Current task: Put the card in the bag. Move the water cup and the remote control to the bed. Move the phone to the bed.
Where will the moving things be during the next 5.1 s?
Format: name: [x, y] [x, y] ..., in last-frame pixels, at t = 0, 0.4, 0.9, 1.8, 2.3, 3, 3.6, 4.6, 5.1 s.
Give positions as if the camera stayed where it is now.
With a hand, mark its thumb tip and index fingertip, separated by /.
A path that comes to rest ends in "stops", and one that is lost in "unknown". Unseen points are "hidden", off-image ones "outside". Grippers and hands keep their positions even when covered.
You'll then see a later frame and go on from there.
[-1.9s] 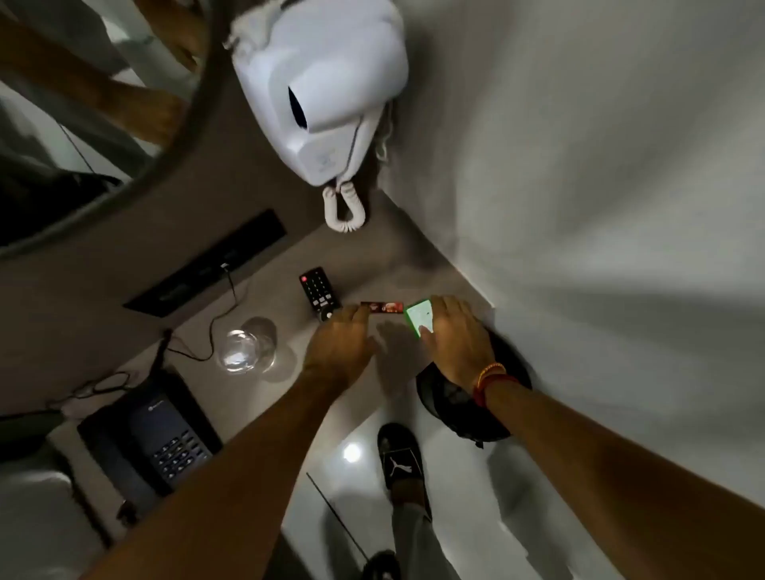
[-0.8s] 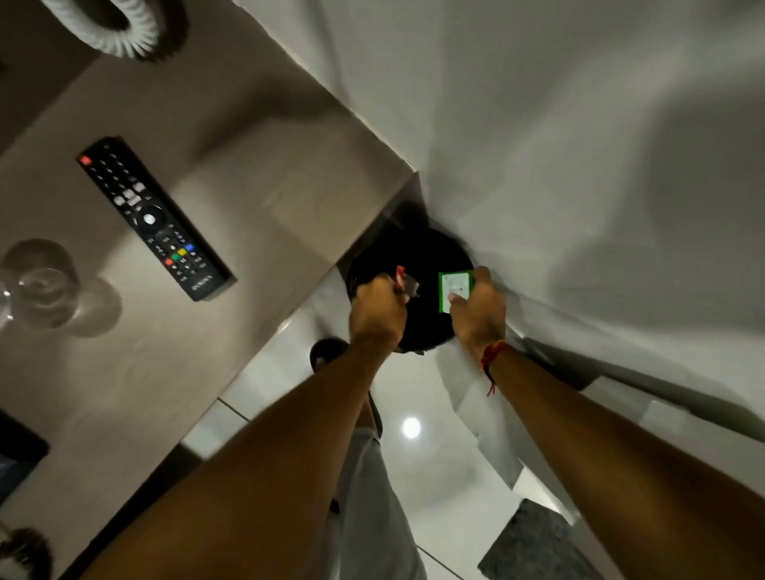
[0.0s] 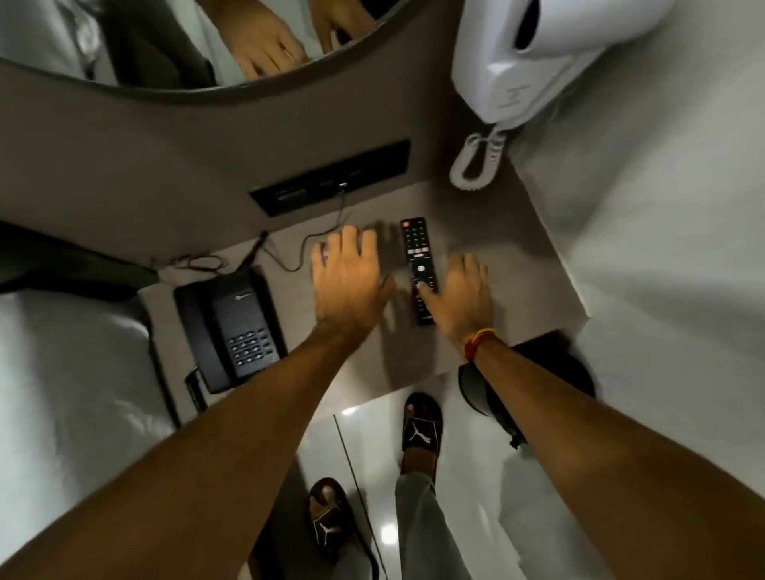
black remote control: [420, 268] [418, 269] [345, 289] outside outside stops
clear drinking glass: [339, 270] [345, 268] [287, 294] outside outside outside outside hidden hidden
black desk telephone: [229, 329] [229, 329] [229, 329] [229, 329] [229, 329] [240, 323] [221, 328] outside outside
left hand: [390, 281]/[363, 240] [360, 289]/[325, 249] [281, 315]/[245, 284] outside outside [195, 347]/[177, 344] [190, 351]/[176, 369] outside [59, 496]/[25, 427]
right hand: [421, 287]/[447, 263] [402, 285]/[427, 267] [334, 315]/[354, 286] outside outside [228, 342]/[252, 307] [195, 341]/[210, 320] outside [159, 498]/[181, 420]

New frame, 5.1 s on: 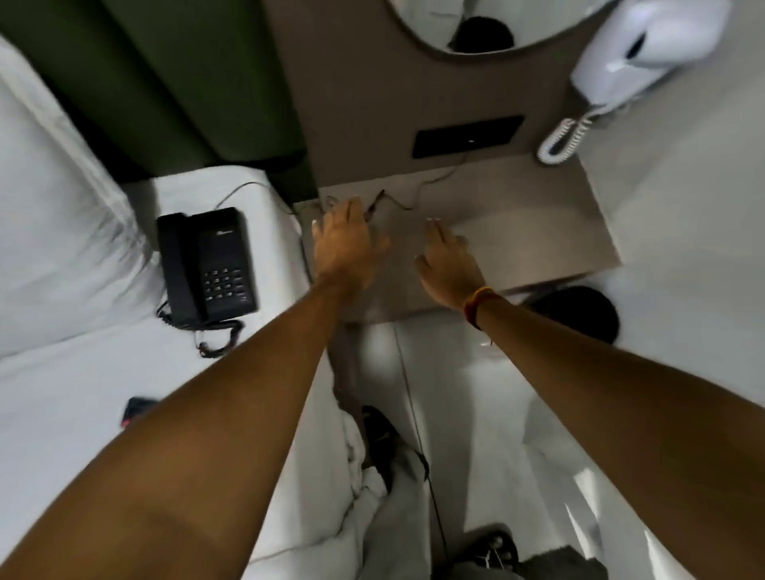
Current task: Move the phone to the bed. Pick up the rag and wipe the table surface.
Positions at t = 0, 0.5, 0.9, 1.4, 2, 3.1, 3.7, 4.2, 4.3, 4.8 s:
red cleaning rag: hidden outside outside outside [603, 296] [390, 250] [413, 256] [437, 245] [448, 256] [471, 219]
left hand: [385, 237]/[357, 207] outside outside outside [599, 296]/[575, 277] [376, 291]/[356, 276] [377, 276]/[356, 264] [391, 266]/[370, 253] [400, 262]/[379, 248] [424, 258]/[402, 242]
right hand: [421, 257]/[431, 223] outside outside outside [611, 294]/[610, 271] [376, 266]/[368, 243] [405, 277]/[396, 254] [424, 266]/[419, 242] [438, 277]/[430, 253] [455, 237]/[454, 213]

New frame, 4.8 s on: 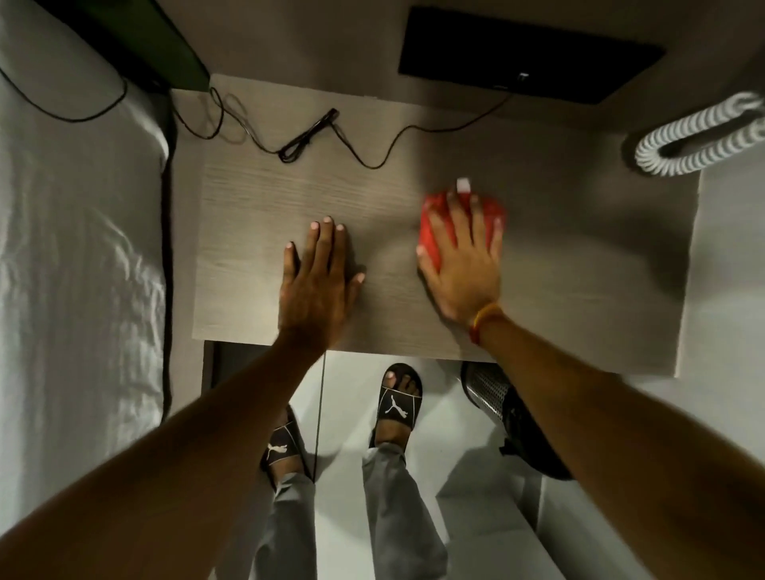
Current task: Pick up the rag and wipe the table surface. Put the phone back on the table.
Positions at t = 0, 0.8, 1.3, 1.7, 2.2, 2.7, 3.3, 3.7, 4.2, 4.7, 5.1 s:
black desk telephone: outside outside outside outside outside outside outside outside outside [176, 154] [268, 247]
red cleaning rag: [461, 230] [563, 306] [619, 228] [652, 321] [431, 315] [416, 311] stops
left hand: [357, 272]/[331, 228] [459, 288]/[442, 238] [501, 310]/[492, 259] [491, 327]/[480, 274] [360, 331]/[349, 284] [170, 267]/[138, 200] outside outside outside [44, 149]/[42, 148] [222, 234]/[200, 225]
right hand: [424, 249]/[440, 205] [523, 325]/[539, 280] [568, 249]/[586, 211] [605, 315]/[635, 288] [388, 328]/[407, 288] [276, 274]/[303, 212] outside outside outside [104, 176]/[208, 130] [233, 250]/[306, 216]

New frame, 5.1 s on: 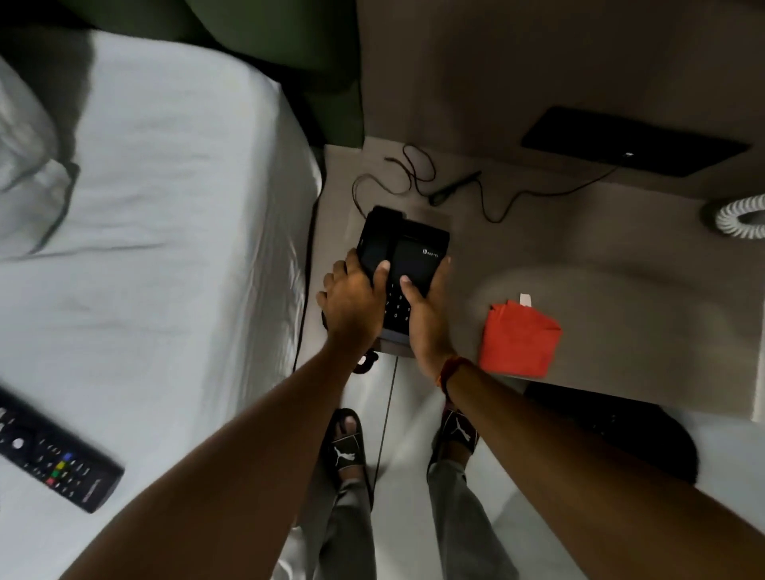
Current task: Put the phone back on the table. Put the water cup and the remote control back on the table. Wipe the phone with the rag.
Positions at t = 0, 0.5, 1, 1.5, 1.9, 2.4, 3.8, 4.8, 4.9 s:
black remote control: [30, 448] [30, 448] [30, 448] [30, 448] [3, 445] [262, 243] [650, 265] [630, 265] [630, 265]
clear drinking glass: outside outside outside outside outside [179, 271] [574, 242] stops
black desk telephone: [400, 273] [416, 238] stops
red cleaning rag: [520, 340] [520, 340] [520, 340] [520, 340] [520, 340] [520, 340] [520, 340] [426, 182] [387, 166]
left hand: [384, 261]/[356, 252] [402, 235]/[366, 221] [246, 234]/[234, 199] outside outside [192, 314]/[119, 263] [572, 278]/[562, 205] [380, 303]/[355, 256] [374, 302]/[352, 257]
right hand: [399, 273]/[441, 251] [425, 245]/[458, 222] [258, 231]/[260, 179] outside/[33, 415] [29, 479]/[38, 428] [258, 295]/[297, 259] [607, 290]/[648, 277] [437, 205]/[442, 178] [412, 192]/[408, 159]

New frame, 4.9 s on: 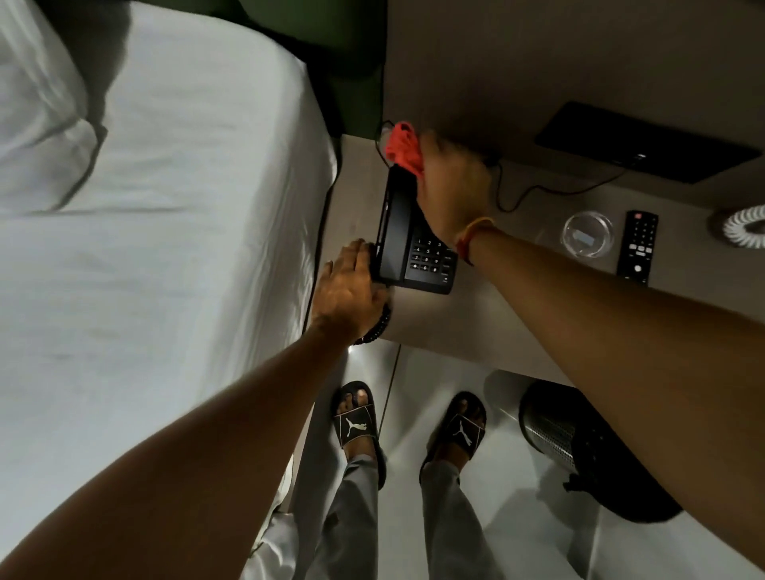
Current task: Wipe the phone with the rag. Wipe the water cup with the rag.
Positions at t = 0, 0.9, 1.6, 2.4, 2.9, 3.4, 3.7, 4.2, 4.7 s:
clear drinking glass: [586, 236] [586, 236] [586, 236] [585, 237] [575, 231] [563, 224] [568, 255] [556, 219] [541, 237]
red cleaning rag: [405, 148] [453, 186] [452, 308] [653, 204] [595, 249] [658, 223] [624, 216] [624, 248] [688, 300]
left hand: [383, 285]/[363, 240] [371, 288]/[368, 237] [454, 281]/[450, 219] [609, 276]/[581, 228] unknown
right hand: [427, 175]/[426, 143] [469, 210]/[468, 180] [471, 320]/[458, 303] [663, 229]/[659, 206] [627, 262]/[621, 222] [688, 246]/[689, 212] [637, 271]/[640, 221] [641, 291]/[635, 251] [707, 306]/[706, 292]

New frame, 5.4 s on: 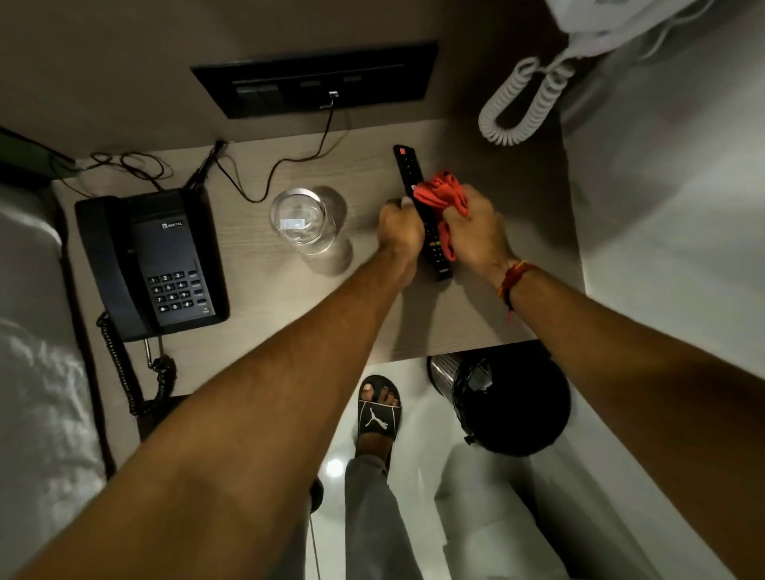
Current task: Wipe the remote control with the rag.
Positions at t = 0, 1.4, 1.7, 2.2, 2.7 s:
black remote control: [423, 213] [411, 227] [419, 221] [450, 235] [551, 480]
red cleaning rag: [442, 203] [428, 266] [510, 238] [552, 331] outside
left hand: [407, 204]/[419, 209] [386, 216]/[421, 238] [404, 213]/[407, 219] [469, 248]/[457, 261] outside
right hand: [449, 212]/[436, 201] [443, 267]/[427, 259] [517, 243]/[512, 227] [564, 338]/[564, 316] outside

